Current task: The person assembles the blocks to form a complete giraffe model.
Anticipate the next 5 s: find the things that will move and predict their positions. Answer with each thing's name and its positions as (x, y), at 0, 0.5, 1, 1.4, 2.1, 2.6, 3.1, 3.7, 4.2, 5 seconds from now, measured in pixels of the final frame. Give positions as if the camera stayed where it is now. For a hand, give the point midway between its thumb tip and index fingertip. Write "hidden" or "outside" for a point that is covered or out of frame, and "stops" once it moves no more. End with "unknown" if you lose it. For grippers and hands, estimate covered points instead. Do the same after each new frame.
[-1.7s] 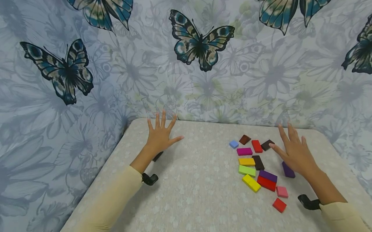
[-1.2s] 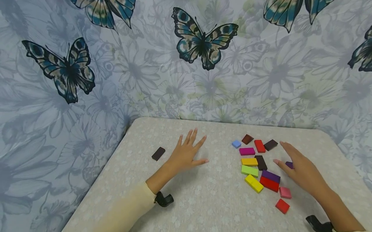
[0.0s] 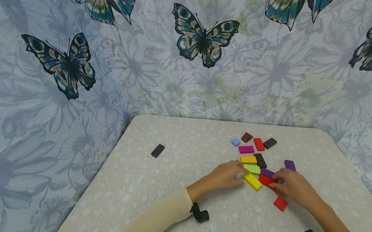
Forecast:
yellow block: (253, 181) (253, 184) (241, 180) (216, 169) (192, 159) (197, 162) stops
long red block: (268, 182) (267, 182) (266, 180) (256, 177) (220, 176) (212, 175) (211, 176) (202, 173) (196, 170) (196, 169)
left hand: (242, 179) (243, 181) (231, 178) (208, 167) (183, 158) (189, 159) stops
right hand: (266, 184) (264, 187) (262, 184) (254, 181) (218, 179) (209, 178) (211, 179) (201, 176) (196, 173) (203, 169)

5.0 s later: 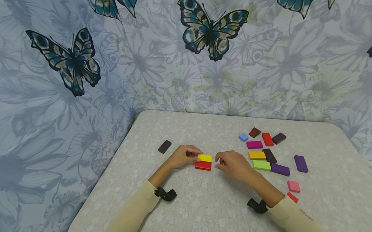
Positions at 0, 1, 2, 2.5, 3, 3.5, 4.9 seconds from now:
lime green block: (262, 165) (261, 166) (256, 171) (253, 171) (251, 173) (246, 174) (231, 169)
right hand: (211, 165) (258, 170) (251, 173) (248, 174) (246, 175) (241, 177) (228, 171)

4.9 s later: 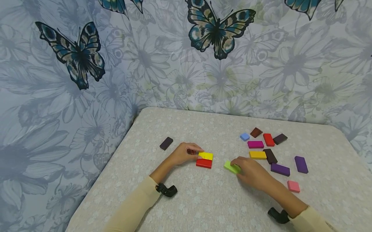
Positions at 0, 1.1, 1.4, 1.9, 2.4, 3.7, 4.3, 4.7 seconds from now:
lime green block: (232, 168) (220, 159) stops
orange block: (258, 155) (258, 155) (258, 155) (258, 156) (257, 159) (236, 165) (225, 172) (225, 173)
right hand: (229, 170) (218, 160) (234, 155) (253, 158) (252, 160) (232, 167) (221, 173) (222, 175)

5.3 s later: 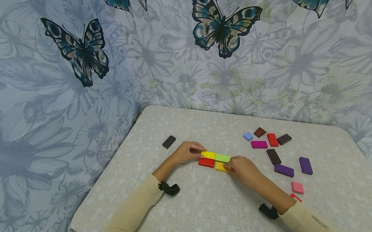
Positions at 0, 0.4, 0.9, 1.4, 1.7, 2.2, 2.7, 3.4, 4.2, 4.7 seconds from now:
long dark brown block: (274, 157) (274, 157) (274, 157) (274, 157) (273, 156) (273, 158) (271, 157) (258, 158) (231, 167) (212, 177)
right hand: (221, 169) (219, 168) (231, 164) (260, 154) (264, 156) (267, 159) (266, 160) (253, 160) (226, 169) (206, 179)

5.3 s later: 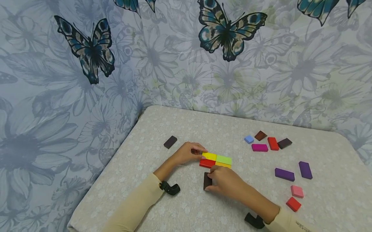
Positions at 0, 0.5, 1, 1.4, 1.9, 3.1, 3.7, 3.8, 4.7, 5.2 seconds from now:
long dark brown block: (208, 181) (205, 180) (201, 174) stops
long purple block: (285, 175) (285, 175) (285, 175) (285, 175) (285, 175) (285, 174) (279, 173) (278, 173) (257, 176) (242, 183)
right hand: (203, 184) (202, 183) (198, 178) (198, 176) (205, 174) (278, 174) (271, 171) (271, 174) (252, 179) (237, 186)

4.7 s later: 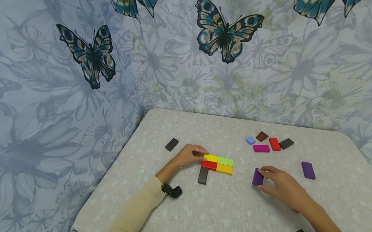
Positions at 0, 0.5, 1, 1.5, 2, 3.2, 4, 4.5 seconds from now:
long purple block: (258, 177) (243, 185) (235, 186) (235, 186) (230, 184) (227, 182) stops
right hand: (253, 180) (238, 187) (231, 190) (231, 191) (225, 189) (223, 186) (237, 180) (271, 181)

